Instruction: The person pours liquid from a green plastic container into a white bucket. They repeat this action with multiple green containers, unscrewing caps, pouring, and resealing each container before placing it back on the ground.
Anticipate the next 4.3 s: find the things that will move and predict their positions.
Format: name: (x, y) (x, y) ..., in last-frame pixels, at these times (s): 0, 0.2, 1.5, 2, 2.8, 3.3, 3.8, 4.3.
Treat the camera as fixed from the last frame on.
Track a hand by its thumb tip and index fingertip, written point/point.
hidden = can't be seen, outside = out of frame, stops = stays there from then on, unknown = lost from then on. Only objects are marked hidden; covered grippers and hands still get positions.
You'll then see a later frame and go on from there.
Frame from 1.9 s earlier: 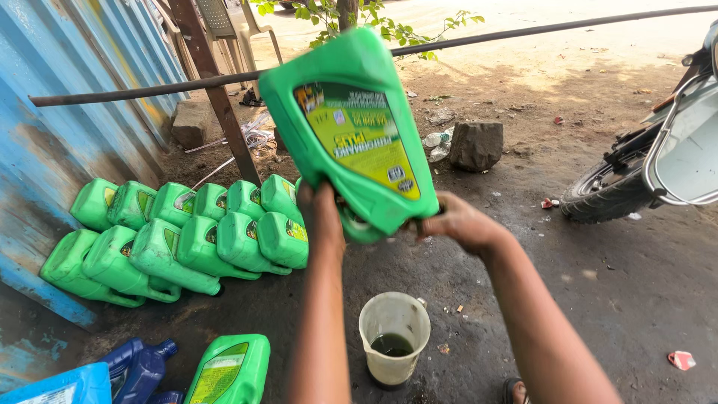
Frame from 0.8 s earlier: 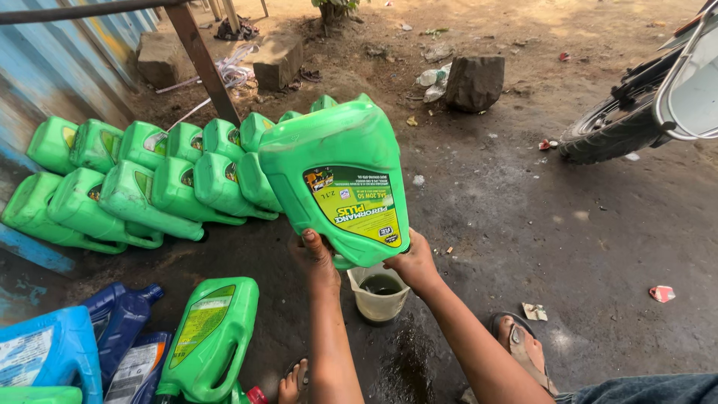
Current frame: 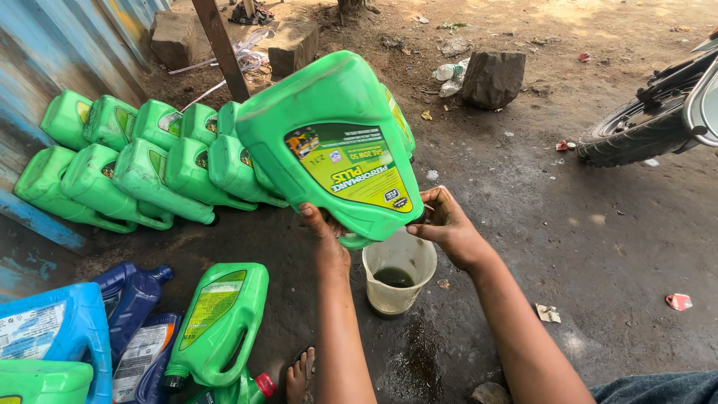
green plastic oil jug: (333, 149) (336, 153) (350, 160) (354, 161) (368, 151) (336, 161) (347, 181) (365, 195)
black screw cap: (420, 219) (413, 220) (416, 237) (413, 236) (418, 226) (423, 239) (417, 243) (425, 253)
left hand: (304, 210)/(323, 199) (313, 210)/(329, 217) (323, 212)/(336, 218) (330, 210)/(338, 218) (342, 197)/(344, 204) (317, 208)/(323, 215) (329, 212)/(331, 223) (358, 218)/(349, 216)
right hand: (408, 228)/(413, 198) (411, 243)/(418, 186) (419, 237)/(404, 214) (415, 238)/(402, 213) (411, 236)/(406, 209) (428, 253)/(418, 230) (411, 255)/(416, 234) (421, 266)/(413, 245)

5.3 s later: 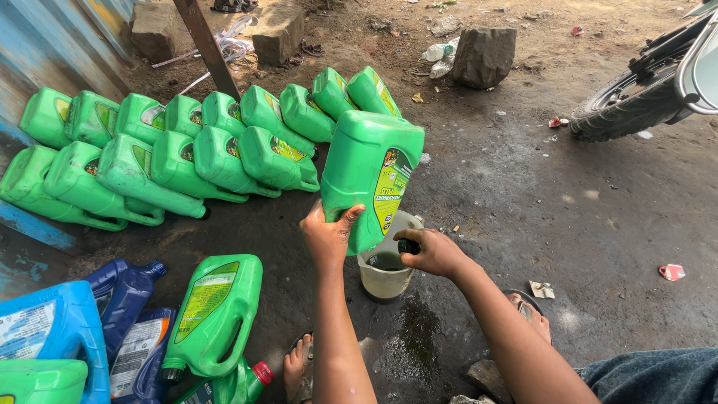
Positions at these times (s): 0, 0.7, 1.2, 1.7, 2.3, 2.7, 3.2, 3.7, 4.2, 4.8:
green plastic oil jug: (368, 180) (373, 179) (367, 178) (346, 183) (374, 165) (381, 165) (382, 167) (367, 181) (346, 178) (354, 171)
left hand: (366, 206)/(344, 200) (370, 205)/(348, 200) (361, 205)/(343, 199) (338, 209)/(324, 208) (364, 198)/(343, 188) (374, 198)/(348, 189) (375, 200)/(350, 191) (355, 209)/(341, 203) (335, 213)/(328, 209) (341, 208)/(329, 203)

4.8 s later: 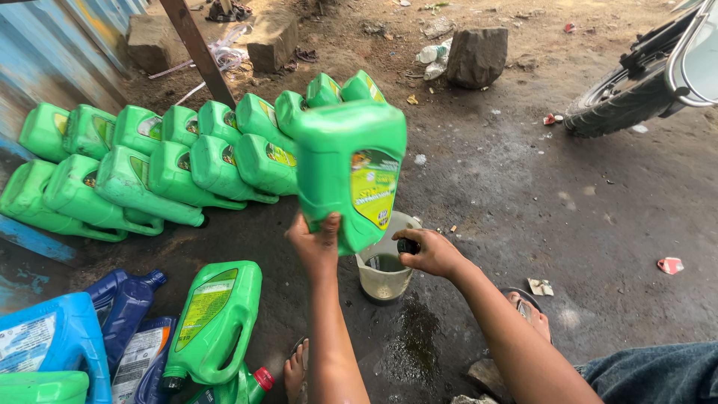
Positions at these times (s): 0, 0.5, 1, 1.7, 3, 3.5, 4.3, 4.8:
green plastic oil jug: (350, 175) (315, 170) (316, 166) (307, 190) (387, 185) (397, 175) (382, 172) (386, 185)
left hand: (339, 211)/(327, 207) (309, 221)/(307, 219) (308, 223)/(309, 220) (295, 231)/(304, 237) (386, 213)/(352, 216) (389, 213)/(361, 212) (380, 209)/(354, 213) (384, 211)/(361, 210)

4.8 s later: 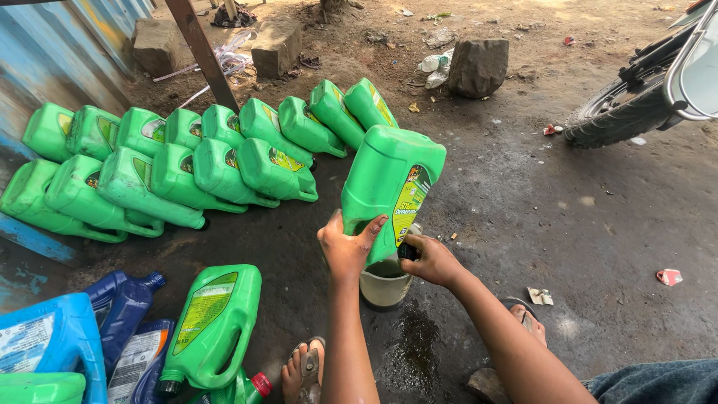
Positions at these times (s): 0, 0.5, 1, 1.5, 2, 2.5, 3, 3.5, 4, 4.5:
green plastic oil jug: (388, 191) (385, 191) (382, 193) (367, 190) (363, 187) (354, 172) (314, 169) (334, 171) (378, 192) (374, 189)
left hand: (386, 216)/(363, 216) (383, 215)/(361, 216) (382, 218)/(360, 217) (363, 220)/(348, 220) (356, 219)/(341, 217) (351, 216)/(333, 212) (320, 223)/(313, 220) (336, 221)/(318, 216) (376, 221)/(342, 219) (377, 216)/(344, 216)

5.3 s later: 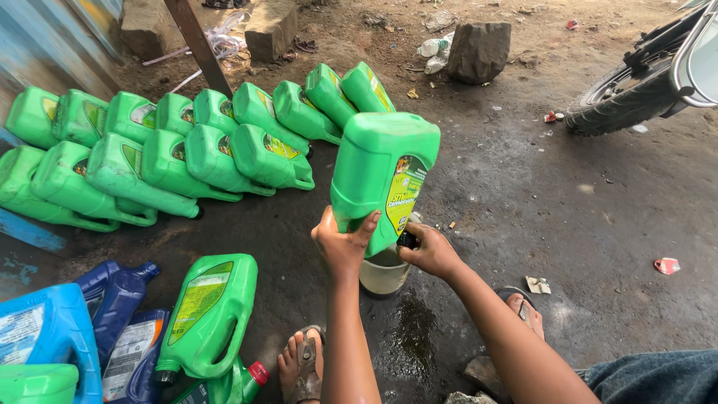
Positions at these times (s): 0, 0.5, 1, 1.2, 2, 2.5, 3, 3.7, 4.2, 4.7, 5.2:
green plastic oil jug: (381, 180) (364, 167) (375, 165) (376, 165) (379, 150) (374, 155) (364, 158) (371, 146) (374, 165) (370, 159) (387, 149)
left hand: (381, 205)/(356, 203) (366, 198)/(339, 202) (370, 199)/(350, 198) (372, 198)/(349, 193) (374, 196)/(346, 192) (377, 201)/(342, 199) (367, 191)/(337, 191) (374, 191)/(340, 190) (380, 194)/(341, 191) (377, 193)/(341, 192) (391, 192)/(354, 189)

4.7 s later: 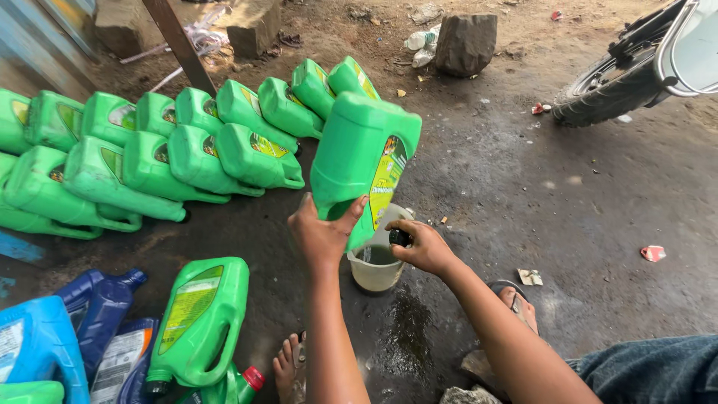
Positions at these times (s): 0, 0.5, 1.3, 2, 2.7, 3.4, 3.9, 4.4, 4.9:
green plastic oil jug: (361, 165) (377, 154) (377, 167) (365, 161) (372, 158) (340, 151) (330, 158) (342, 163) (357, 169)
black screw cap: (399, 238) (399, 238) (398, 237) (398, 237) (398, 237) (395, 234) (394, 202) (391, 209) hidden
left hand: (368, 200)/(332, 199) (382, 198)/(345, 195) (387, 204)/(342, 213) (379, 196)/(333, 206) (383, 196)/(336, 206) (357, 188)/(331, 186) (367, 193)/(354, 185) (390, 205)/(370, 192) (392, 217)/(374, 205)
right hand: (394, 250)/(388, 228) (396, 252)/(391, 230) (396, 250)/(391, 229) (393, 251)/(398, 220) (393, 249)/(403, 224) (392, 249)/(393, 223) (395, 220)/(387, 189) (391, 224)/(393, 196) (364, 218)/(388, 211)

